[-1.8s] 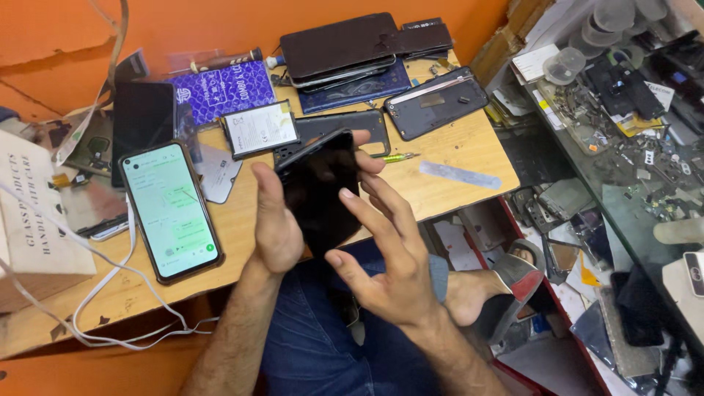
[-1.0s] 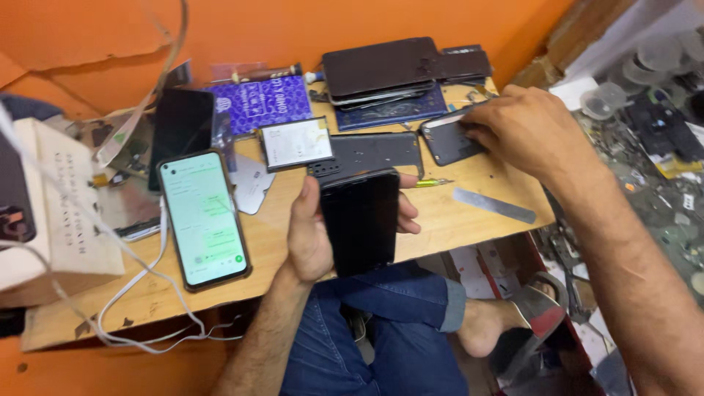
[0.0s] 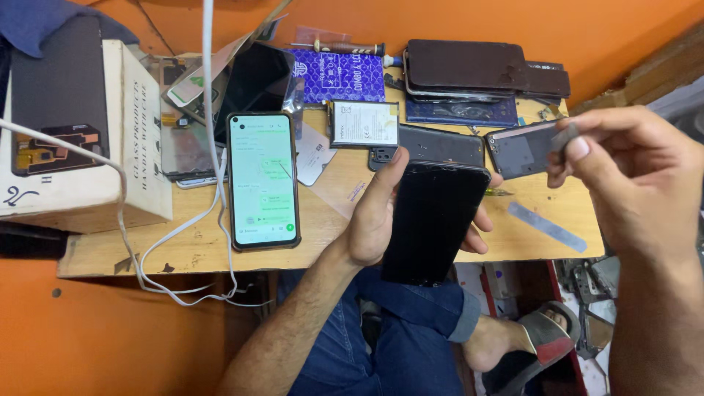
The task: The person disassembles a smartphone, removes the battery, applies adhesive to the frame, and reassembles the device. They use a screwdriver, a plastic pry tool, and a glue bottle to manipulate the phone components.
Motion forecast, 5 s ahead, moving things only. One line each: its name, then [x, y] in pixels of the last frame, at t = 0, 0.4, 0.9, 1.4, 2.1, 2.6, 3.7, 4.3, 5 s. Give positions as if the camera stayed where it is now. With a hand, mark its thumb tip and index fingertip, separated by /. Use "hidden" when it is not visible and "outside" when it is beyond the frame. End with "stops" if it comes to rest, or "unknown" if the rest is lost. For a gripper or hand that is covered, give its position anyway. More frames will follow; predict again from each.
black smartphone: [432, 223] [432, 221] [431, 221] [432, 224] [462, 230] [459, 239] [466, 246] [465, 255] [467, 248]
small gray razor blade: [564, 139] [484, 157] [480, 162] [483, 170] [520, 209] [512, 216] [506, 237] [574, 191] [556, 193]
left hand: [395, 149]/[486, 184] [394, 149]/[480, 188] [393, 151]/[482, 185] [397, 156]/[480, 186] [446, 197]/[507, 216] [444, 207]/[503, 221] [506, 267]/[504, 244] [494, 269]/[498, 248] [473, 245]/[476, 237]
right hand: [573, 145]/[575, 126] [501, 166]/[507, 142] [495, 171]/[500, 148] [496, 175]/[498, 163] [533, 223]/[551, 213] [528, 235]/[541, 221] [533, 262]/[531, 237] [596, 203]/[606, 195] outside

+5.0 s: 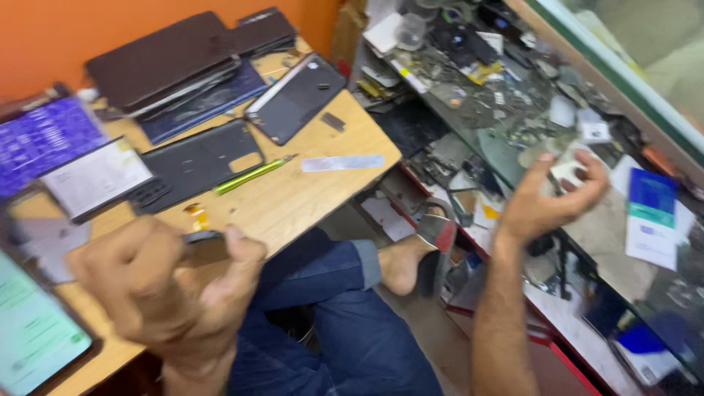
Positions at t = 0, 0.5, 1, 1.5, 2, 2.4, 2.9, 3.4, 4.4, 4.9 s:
black smartphone: [201, 246] [186, 230] [182, 225] [184, 222] [187, 222] [187, 222] [190, 225] [191, 224] [191, 245] [204, 245]
needle-tip squeeze bottle with green cap: [561, 154] [461, 173] [271, 245] [305, 205] [308, 206] [321, 204] [333, 205] [343, 203] [432, 201] [547, 160]
left hand: [226, 233]/[182, 239] [240, 216]/[199, 212] [238, 213]/[196, 206] [237, 209]/[199, 199] [243, 207]/[204, 201] [243, 207]/[205, 201] [245, 211]/[207, 203] [245, 213]/[204, 201] [216, 230]/[172, 243] [234, 224]/[191, 245]
right hand: [547, 158]/[579, 157] [461, 176]/[488, 153] [336, 227]/[357, 152] [369, 231]/[356, 160] [388, 229]/[353, 159] [398, 235]/[358, 165] [399, 241]/[373, 168] [399, 238]/[381, 174] [443, 195]/[455, 176] [528, 157]/[563, 147]

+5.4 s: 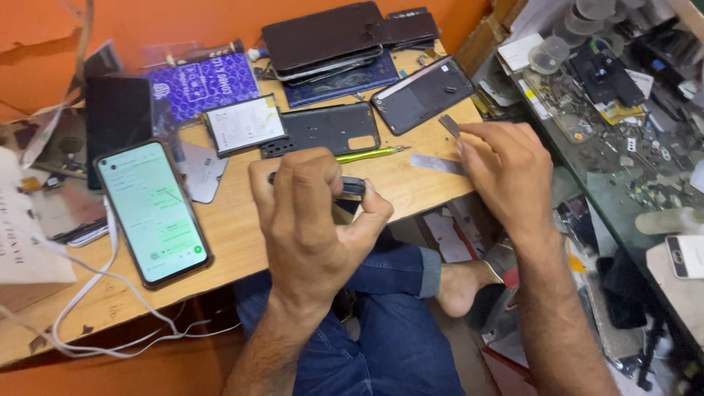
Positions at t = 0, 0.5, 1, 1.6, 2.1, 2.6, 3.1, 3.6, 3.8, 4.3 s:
black smartphone: [339, 192] [336, 184] [337, 176] [337, 175] [334, 183] [332, 174] [322, 173] [324, 184] [331, 193] [293, 209]
small gray razor blade: [450, 125] [473, 119] [432, 154] [374, 160] [375, 168] [383, 169] [384, 159] [385, 174] [413, 178] [341, 222]
left hand: [365, 189]/[339, 179] [365, 185]/[338, 167] [368, 173]/[313, 150] [373, 177]/[306, 152] [387, 198]/[328, 157] [387, 181]/[294, 161] [372, 184]/[320, 165] [373, 190]/[340, 166] [367, 193]/[344, 172] [283, 187]/[240, 197]
right hand: [467, 146]/[473, 134] [477, 117]/[482, 105] [428, 175]/[454, 150] [371, 167]/[378, 155] [377, 177]/[381, 154] [378, 178]/[390, 172] [379, 163]/[392, 158] [385, 172]/[395, 156] [413, 188]/[431, 181] [347, 229]/[370, 226]

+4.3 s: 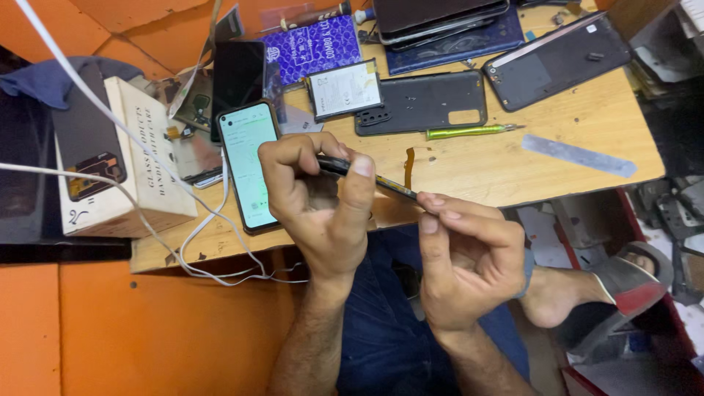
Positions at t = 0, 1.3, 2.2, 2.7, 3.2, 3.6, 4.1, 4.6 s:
black smartphone: [374, 185] [356, 186] [353, 191] [361, 194] [363, 191] [365, 188] [386, 181] [465, 154]
small gray razor blade: [424, 205] [377, 194] [389, 194] [400, 196] [401, 198] [404, 195] [498, 170] [512, 165]
left hand: [366, 160]/[323, 166] [349, 166]/[315, 183] [333, 201]/[322, 193] [349, 212]/[332, 195] [376, 206]/[335, 193] [384, 196]/[339, 189] [427, 175]/[360, 161] [537, 178]/[425, 127]
right hand: [429, 213]/[457, 215] [377, 199]/[382, 201] [395, 198]/[407, 193] [418, 201]/[419, 188] [418, 201]/[420, 191] [421, 195]/[423, 185] [490, 178]/[535, 176] [519, 164]/[530, 167]

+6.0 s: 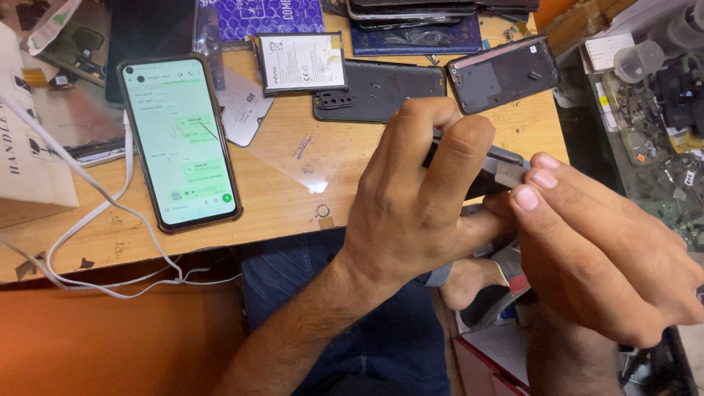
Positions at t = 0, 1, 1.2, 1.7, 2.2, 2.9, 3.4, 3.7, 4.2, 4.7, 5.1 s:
black smartphone: [482, 173] [484, 167] [485, 160] [491, 164] [490, 170] [488, 164] [487, 163] [486, 163] [477, 154] [465, 151] [488, 148]
small gray razor blade: [506, 172] [510, 168] [510, 156] [517, 163] [536, 159] [513, 162] [517, 157] [517, 156] [507, 140] [509, 131] [521, 124]
left hand: [518, 196]/[485, 139] [526, 194]/[486, 134] [528, 181]/[483, 126] [513, 181]/[478, 132] [494, 185]/[477, 141] [511, 185]/[477, 136] [510, 175]/[475, 132] [521, 167]/[477, 128] [515, 161]/[468, 117] [509, 159]/[458, 110] [514, 166]/[495, 67]
right hand: [526, 198]/[525, 182] [529, 199]/[521, 177] [539, 191]/[520, 170] [531, 193]/[532, 163] [549, 184]/[569, 170] [523, 173]/[533, 178] [532, 171]/[537, 177] [534, 175]/[534, 175] [525, 171]/[527, 145] [535, 191]/[537, 141] [531, 137]/[553, 112]

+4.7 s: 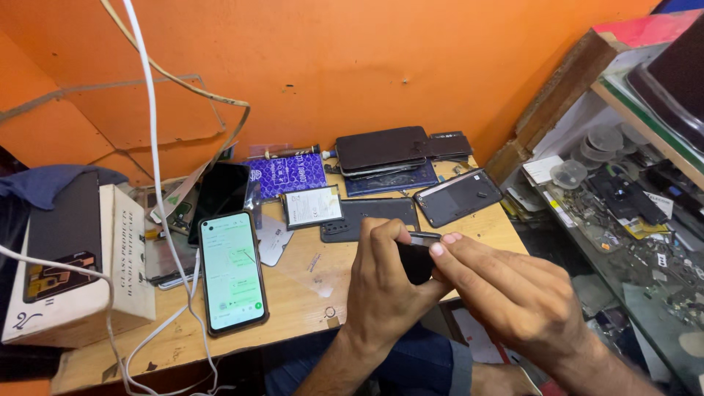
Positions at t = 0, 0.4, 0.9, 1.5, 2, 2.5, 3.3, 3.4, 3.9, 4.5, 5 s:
black smartphone: [416, 256] [425, 253] [426, 293] [402, 295] [400, 294] [397, 295] [395, 297] [395, 297] [398, 301] stops
small gray razor blade: [429, 241] [445, 236] [478, 286] [432, 295] [428, 295] [424, 298] [423, 297] [422, 295] [427, 298] stops
left hand: [451, 259]/[402, 232] [454, 263]/[407, 209] [441, 319]/[407, 246] [418, 313]/[393, 254] [423, 308]/[390, 255] [421, 313]/[386, 260] [425, 321]/[383, 263] [425, 320]/[383, 264] [421, 315]/[385, 266] [422, 324]/[382, 269] [422, 322]/[383, 269]
right hand: [459, 277]/[444, 246] [454, 243]/[459, 226] [483, 295]/[497, 284] [434, 306]/[450, 302] [429, 304]/[439, 298] [428, 303]/[437, 298] [425, 307]/[431, 300] [424, 309]/[430, 299] [432, 306]/[441, 299] stops

